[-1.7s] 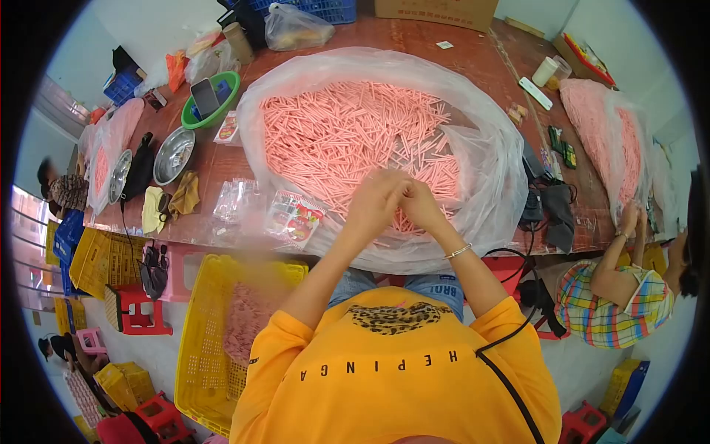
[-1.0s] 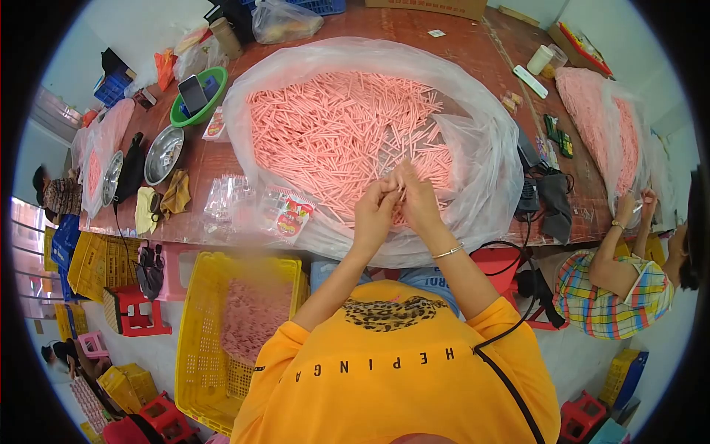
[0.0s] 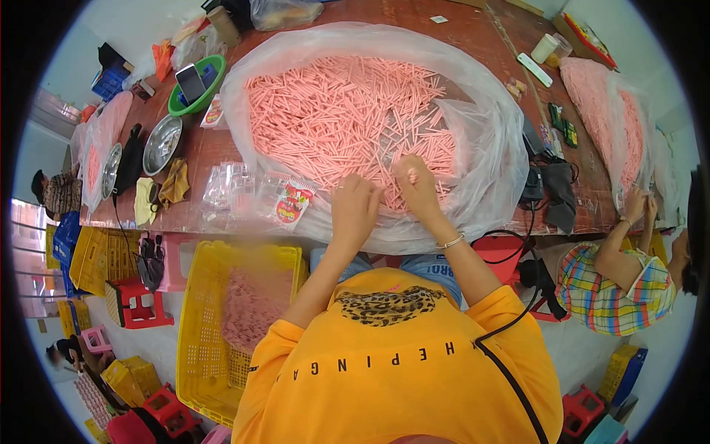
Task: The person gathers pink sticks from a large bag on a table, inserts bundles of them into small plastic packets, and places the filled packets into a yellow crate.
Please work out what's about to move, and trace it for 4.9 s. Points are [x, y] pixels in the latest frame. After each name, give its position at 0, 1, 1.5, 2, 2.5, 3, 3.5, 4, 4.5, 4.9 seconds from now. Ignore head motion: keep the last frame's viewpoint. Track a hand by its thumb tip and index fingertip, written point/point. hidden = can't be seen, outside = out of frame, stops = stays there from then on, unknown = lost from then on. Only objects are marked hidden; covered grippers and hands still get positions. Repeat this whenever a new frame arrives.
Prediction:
small printed plastic packet: [292, 204] [292, 204] [292, 204] [292, 204] [292, 204] [292, 204] [286, 197] [275, 192] [373, 176] [382, 186]
bundle of pink sticks: [412, 175] [401, 173] [418, 172] [412, 184] [419, 171] [420, 164] [424, 170] [409, 169] [416, 163] [419, 162]
left hand: [381, 193]/[374, 192] [384, 179]/[385, 171] [372, 170]/[380, 165] [411, 196]/[414, 161] [382, 182]/[397, 169] [315, 198]/[304, 187] [291, 205]/[288, 203] [293, 207]/[287, 205] [370, 176]/[369, 176] [368, 171]/[370, 173]
right hand: [399, 164]/[399, 170] [389, 172]/[386, 179] [406, 159]/[405, 173] [395, 185]/[394, 183] [399, 161]/[393, 168] [409, 145]/[407, 168] [407, 158]/[409, 176] [389, 171]/[387, 180] [389, 172]/[401, 172] [395, 166]/[403, 176]

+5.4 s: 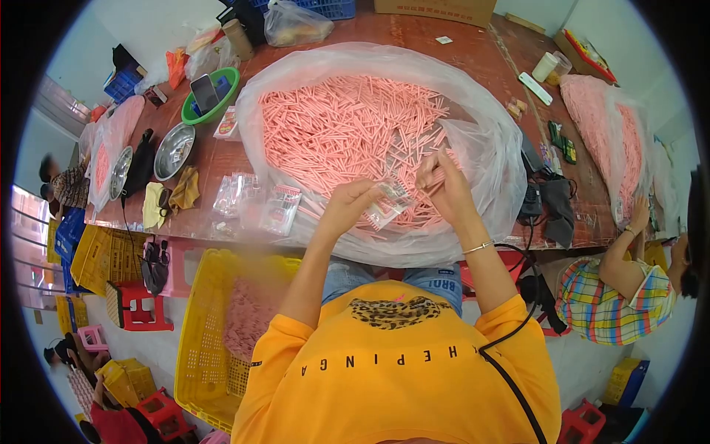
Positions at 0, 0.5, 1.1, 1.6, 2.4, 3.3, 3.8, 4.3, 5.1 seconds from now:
small printed plastic packet: [387, 204] [389, 201] [398, 201] [387, 190] [352, 195] hidden hidden hidden hidden
stack of filled plastic packets: [238, 198] [238, 198] [238, 198] [238, 198] [238, 198] [249, 195] [260, 200] [337, 209] [332, 202]
bundle of pink sticks: [434, 178] [425, 184] [428, 168] [397, 187] [355, 201] hidden hidden hidden hidden
left hand: [381, 191]/[382, 197] [382, 191]/[382, 198] [387, 193]/[392, 198] [375, 183]/[379, 178] [342, 193]/[344, 189] [256, 202]/[238, 192] [266, 210]/[264, 199] [334, 223]/[324, 196] [328, 219]/[300, 181]
right hand: [442, 148]/[427, 170] [407, 184]/[410, 193] [446, 138]/[418, 150] [399, 182]/[403, 179] [390, 190]/[389, 190] [375, 201]/[379, 208] [330, 215]/[334, 203] [350, 223]/[350, 191] [331, 224]/[335, 191]

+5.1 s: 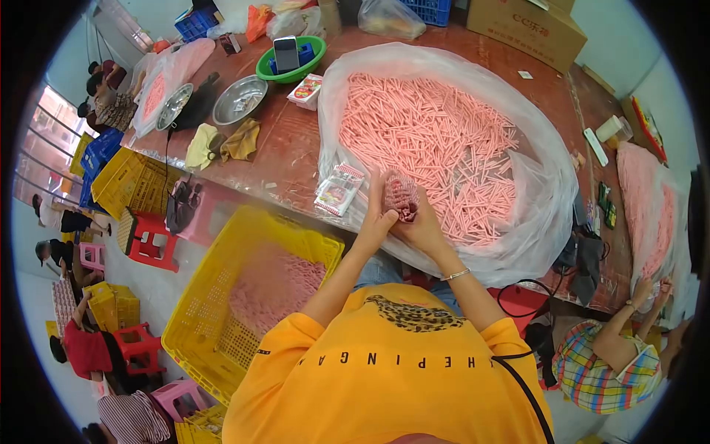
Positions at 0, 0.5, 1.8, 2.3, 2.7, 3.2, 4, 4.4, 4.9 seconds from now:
stack of filled plastic packets: [401, 196] [395, 205] [401, 201] [403, 203] [405, 203] [405, 197] [414, 201] [298, 195] [253, 323]
left hand: [397, 211]/[374, 166] [403, 218]/[397, 189] [408, 231]/[385, 166] [399, 230]/[413, 182] [395, 215]/[410, 182] [394, 197]/[376, 160] [406, 208]/[425, 185] [288, 194]/[298, 182] [253, 333]/[251, 327]
right hand: [390, 217]/[403, 186] [394, 220]/[401, 193] [390, 220]/[403, 189] [396, 217]/[403, 189] [394, 216]/[403, 190] [393, 219]/[405, 189] [403, 207]/[412, 182] [424, 209]/[427, 200] [421, 208]/[421, 201]

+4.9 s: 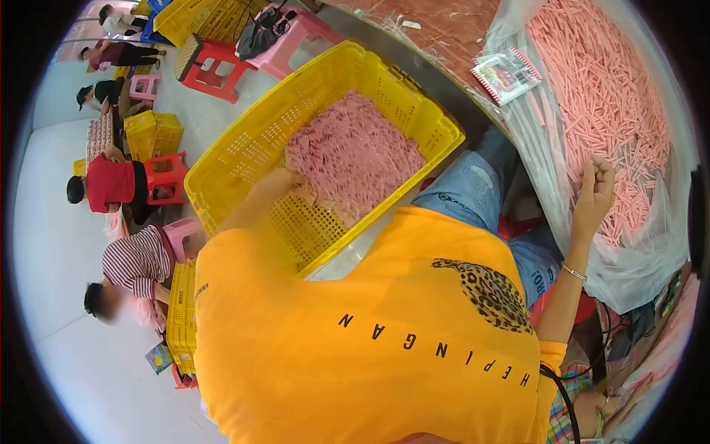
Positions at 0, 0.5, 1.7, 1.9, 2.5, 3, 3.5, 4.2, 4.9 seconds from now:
stack of filled plastic packets: [307, 182] [329, 201] hidden hidden hidden hidden hidden hidden hidden
left hand: [302, 193]/[303, 185] [327, 210]/[338, 198] [375, 117]/[375, 114] [503, 108]/[504, 99] [596, 153]/[602, 133] [587, 152]/[590, 136] [591, 155]/[596, 141] [604, 178]/[619, 166] [607, 156]/[618, 150]
right hand: [589, 163]/[590, 155] [588, 162]/[588, 154] [590, 166]/[589, 166] [590, 167]/[588, 165] [601, 172]/[600, 167] [615, 164]/[613, 162] [644, 175]/[642, 179] [626, 118]/[639, 119] [629, 130]/[634, 129]

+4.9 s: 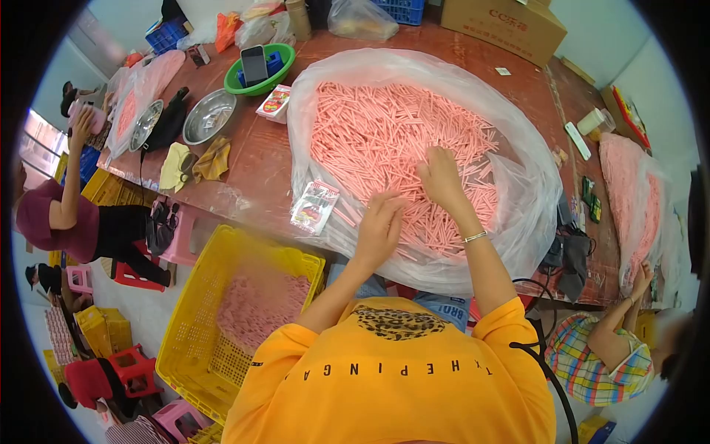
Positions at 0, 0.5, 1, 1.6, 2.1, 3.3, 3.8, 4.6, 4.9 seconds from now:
bundle of pink sticks: hidden hidden hidden hidden hidden [471, 216] [459, 216] [449, 238] [458, 229]
left hand: [399, 213]/[403, 202] [416, 170]/[416, 164] [419, 176]/[419, 162] [416, 183]/[414, 168] [430, 192]/[427, 177] [424, 216]/[423, 211] [436, 219]/[438, 212] [439, 254]/[461, 237] [402, 227]/[404, 217]
right hand: [421, 166]/[427, 159] [428, 186]/[425, 191] [426, 194]/[425, 188] [454, 167]/[450, 192] [444, 182]/[438, 191] [476, 196]/[469, 219] [444, 210]/[442, 217] [431, 229]/[428, 232] [444, 218]/[433, 226]

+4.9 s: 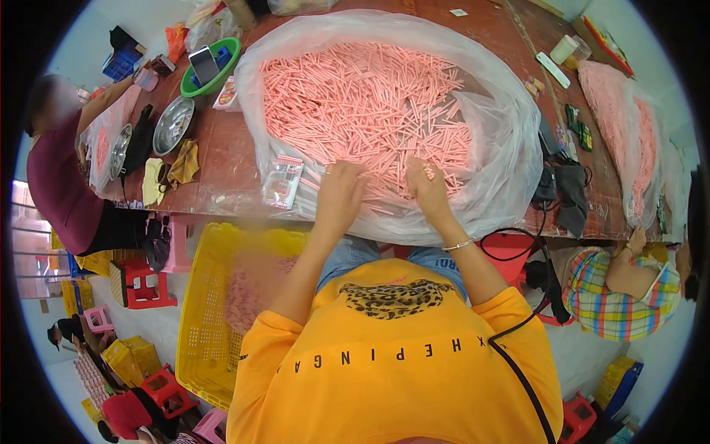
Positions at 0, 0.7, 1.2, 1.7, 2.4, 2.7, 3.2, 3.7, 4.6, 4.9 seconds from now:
small printed plastic packet: [283, 182] [283, 182] [283, 182] [285, 182] [376, 164] [388, 178] [409, 191] [402, 180] [244, 174] [235, 176]
bundle of pink sticks: [428, 172] [430, 161] [418, 160] [415, 162] [416, 158] [430, 164] [443, 156] [405, 174] [244, 176] [235, 178]
left hand: [366, 182]/[366, 171] [377, 163]/[371, 160] [379, 164]/[374, 164] [272, 178]/[261, 182] [370, 155]/[370, 155] [381, 165]/[382, 166] [396, 171]/[397, 186] [389, 168]/[397, 172] [247, 171]/[235, 162] [313, 163]/[305, 151]
right hand: [409, 163]/[401, 174] [416, 149]/[405, 167] [403, 156]/[394, 164] [399, 157]/[399, 168] [393, 165]/[394, 159] [407, 166]/[408, 167] [454, 123]/[434, 142] [417, 166]/[388, 137] [403, 161]/[403, 163] [417, 157]/[421, 154]

